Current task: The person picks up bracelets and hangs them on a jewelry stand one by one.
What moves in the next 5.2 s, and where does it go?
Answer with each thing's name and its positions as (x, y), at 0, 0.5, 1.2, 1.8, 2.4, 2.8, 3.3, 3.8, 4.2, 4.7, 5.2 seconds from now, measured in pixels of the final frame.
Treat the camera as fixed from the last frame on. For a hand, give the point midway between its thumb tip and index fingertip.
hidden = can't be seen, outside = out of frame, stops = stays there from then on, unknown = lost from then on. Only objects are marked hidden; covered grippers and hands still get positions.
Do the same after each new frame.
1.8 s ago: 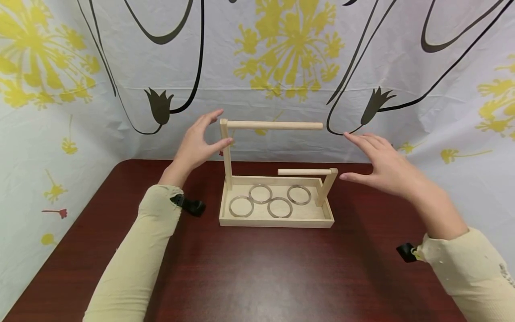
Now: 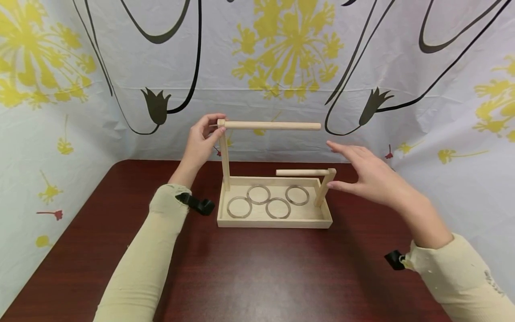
right hand: (332, 165) (327, 169) (320, 175) (315, 178) (307, 182) (300, 185) (290, 191) (280, 200) (272, 203) (263, 203) (254, 205)

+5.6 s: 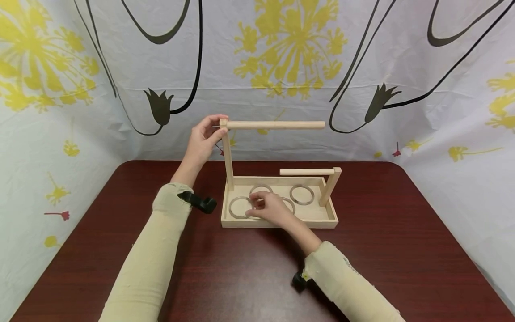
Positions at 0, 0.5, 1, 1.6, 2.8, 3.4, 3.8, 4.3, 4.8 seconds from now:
translucent pink bracelet: (241, 207) (239, 208) (239, 208) (240, 202) (244, 189) (260, 177) (276, 165) (295, 154) (315, 143)
right hand: (252, 206) (244, 207) (243, 212) (244, 202) (246, 190) (262, 177) (279, 165) (299, 154) (319, 144)

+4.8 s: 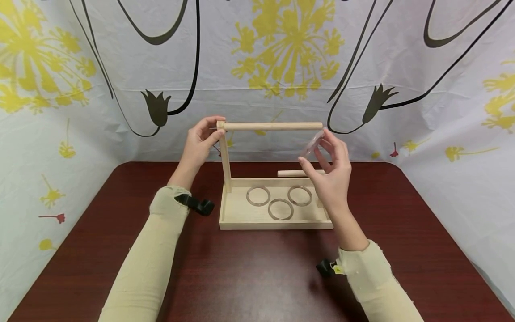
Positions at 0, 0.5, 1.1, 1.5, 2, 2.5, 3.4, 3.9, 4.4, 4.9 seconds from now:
translucent pink bracelet: (312, 144) (322, 136) (318, 128) (317, 125) (315, 123) (312, 126) (298, 128) (294, 133) stops
right hand: (316, 144) (325, 136) (323, 127) (321, 124) (319, 122) (315, 124) (307, 130) (302, 133) (304, 134) (313, 134)

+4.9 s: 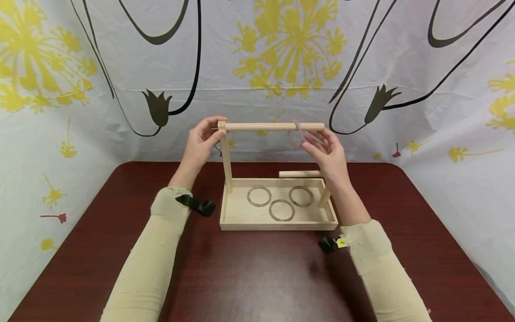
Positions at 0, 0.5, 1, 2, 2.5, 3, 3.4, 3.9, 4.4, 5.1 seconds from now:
right hand: (314, 134) (324, 133) (330, 134) (331, 142) (326, 146) (315, 152) (307, 157) (292, 166) (282, 173) (268, 184)

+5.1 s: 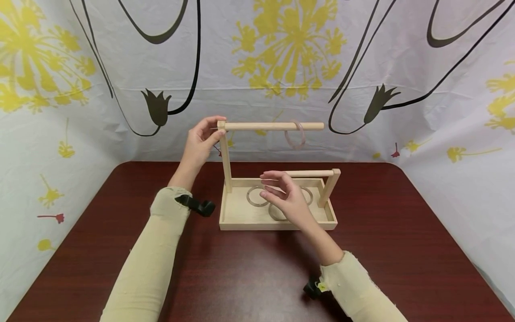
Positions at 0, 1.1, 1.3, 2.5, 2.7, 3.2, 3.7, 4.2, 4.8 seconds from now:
translucent pink bracelet: (258, 196) (258, 196) (258, 196) (245, 201) (243, 204) (244, 201) (244, 199) (245, 195) (247, 190)
right hand: (267, 184) (267, 186) (267, 186) (250, 202) (248, 203) (248, 198) (246, 195) (248, 194) (250, 189)

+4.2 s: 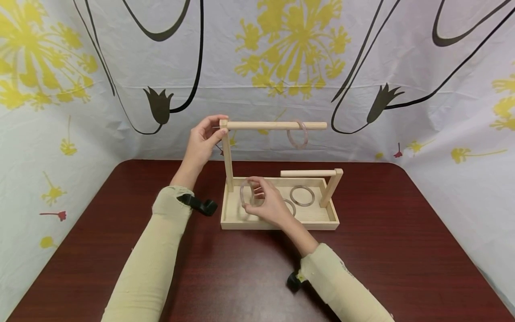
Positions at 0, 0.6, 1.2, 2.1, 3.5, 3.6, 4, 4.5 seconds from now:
translucent pink bracelet: (247, 194) (249, 189) (252, 185) (265, 178) (294, 165) (296, 164) (303, 160) (311, 156)
right hand: (250, 193) (252, 188) (254, 184) (269, 178) (299, 165) (300, 164) (307, 161) (317, 156)

